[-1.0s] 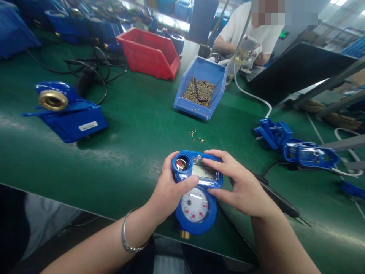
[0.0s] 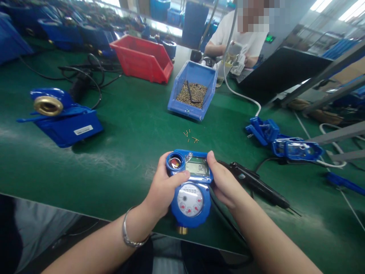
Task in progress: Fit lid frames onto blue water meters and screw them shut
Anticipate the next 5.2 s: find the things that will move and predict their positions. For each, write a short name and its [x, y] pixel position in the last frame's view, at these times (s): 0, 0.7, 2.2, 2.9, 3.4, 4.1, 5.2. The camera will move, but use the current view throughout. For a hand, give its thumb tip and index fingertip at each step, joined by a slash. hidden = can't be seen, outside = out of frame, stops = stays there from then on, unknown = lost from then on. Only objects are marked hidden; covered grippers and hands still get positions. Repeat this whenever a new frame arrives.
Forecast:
blue water meter: [190, 189] [189, 188] [189, 195] [176, 177] [174, 169] stops
small brass screw: hidden hidden hidden hidden [196, 139] [186, 162] hidden
left hand: [189, 171]/[176, 157] [191, 171]/[178, 153] [186, 195]/[187, 195] [170, 176]/[173, 177] [166, 169]/[170, 172] stops
right hand: [206, 150]/[193, 154] [202, 152]/[194, 155] [196, 211]/[194, 214] [197, 153]/[188, 145] [192, 137]/[195, 139] [189, 162]/[186, 164] [193, 159]/[188, 158]

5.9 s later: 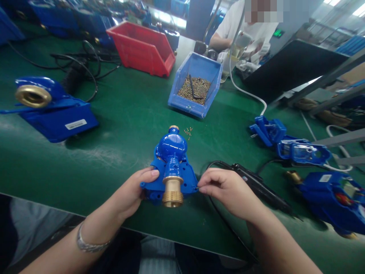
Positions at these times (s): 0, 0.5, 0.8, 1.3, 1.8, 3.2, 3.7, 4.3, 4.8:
blue water meter: [172, 169] [172, 169] [173, 169] [179, 167] [176, 166] [188, 178] stops
black electric screwdriver: [262, 190] [262, 190] [262, 190] [262, 190] [262, 190] [352, 189] [296, 135] [257, 126] [265, 127]
small brass screw: hidden hidden [188, 136] [212, 164] [187, 196] hidden hidden hidden hidden
left hand: [162, 170]/[170, 170] [162, 169]/[170, 171] [162, 169]/[170, 171] [175, 174]/[175, 173] [178, 175]/[175, 174] [182, 182]/[182, 179] [180, 179]/[180, 177] stops
right hand: [201, 189]/[200, 191] [195, 169]/[197, 163] [188, 140]/[189, 139] [218, 161]/[215, 161] [191, 197]/[189, 199] outside [274, 134]/[302, 108] [225, 140]/[236, 126] [223, 141]/[235, 122]

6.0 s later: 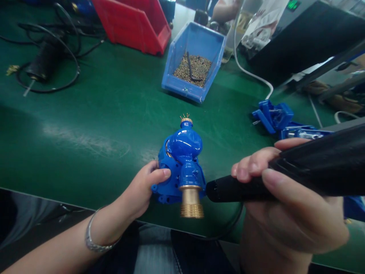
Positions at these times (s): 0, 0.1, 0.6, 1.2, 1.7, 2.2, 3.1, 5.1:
blue water meter: [183, 167] [183, 168] [183, 168] [178, 168] [181, 168] [178, 167] [180, 161] [183, 169]
black electric screwdriver: [297, 169] [289, 170] [289, 173] [232, 215] [267, 212] hidden [197, 170] [270, 141]
left hand: [173, 169]/[176, 164] [172, 169]/[174, 163] [173, 169]/[175, 165] [170, 168]/[173, 168] [169, 168]/[173, 168] [170, 168]/[172, 167] [172, 167]/[175, 164] [169, 164]/[175, 148]
right hand: [262, 170]/[284, 145] [258, 171]/[281, 147] [256, 174]/[276, 147] [224, 249]/[200, 206] [245, 236]/[228, 186] unknown

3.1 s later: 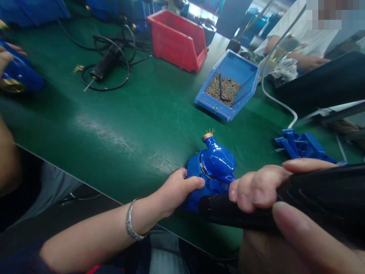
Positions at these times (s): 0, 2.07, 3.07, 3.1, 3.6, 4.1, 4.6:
blue water meter: [212, 177] [216, 185] [212, 183] [212, 183] [214, 186] [217, 188] [218, 188]
black electric screwdriver: [291, 202] [343, 188] [286, 151] [285, 152] [337, 138] [293, 166] [274, 178]
left hand: [208, 182]/[203, 178] [205, 178]/[207, 163] [210, 189]/[207, 175] [210, 189]/[207, 176] [209, 189]/[204, 178] [205, 184]/[196, 175] [205, 215]/[188, 174]

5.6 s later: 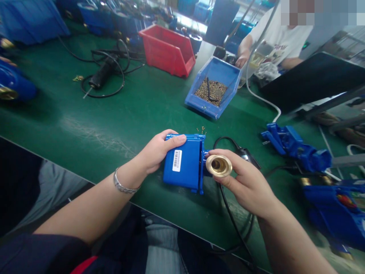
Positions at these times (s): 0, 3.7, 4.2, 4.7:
blue water meter: [191, 163] hidden [139, 76] [139, 76]
blue water meter: hidden outside outside [337, 230]
right hand: [212, 172]/[208, 157] outside outside [348, 229]/[327, 211]

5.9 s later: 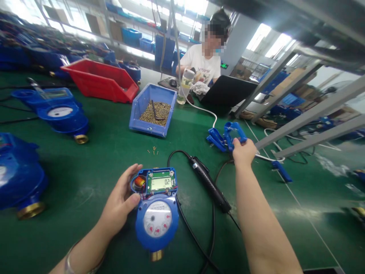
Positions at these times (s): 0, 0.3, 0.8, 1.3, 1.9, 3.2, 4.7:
blue water meter: [156, 209] [149, 207] [149, 207] [149, 207] [149, 207] [156, 206] [155, 208]
blue lid frame: [235, 135] [206, 173] [198, 227] [192, 229] [197, 224] [204, 185] [165, 180]
left hand: [140, 189]/[136, 166] [169, 206]/[161, 169] [192, 207]/[204, 196] [197, 232]/[194, 208] [136, 229]/[122, 190] [145, 201]/[129, 163] [150, 189]/[144, 169]
right hand: [235, 137]/[235, 137] [221, 186]/[212, 177] [235, 237]/[188, 227] [212, 236]/[180, 231] [221, 230]/[188, 220] [194, 209]/[202, 163] [157, 196]/[151, 168]

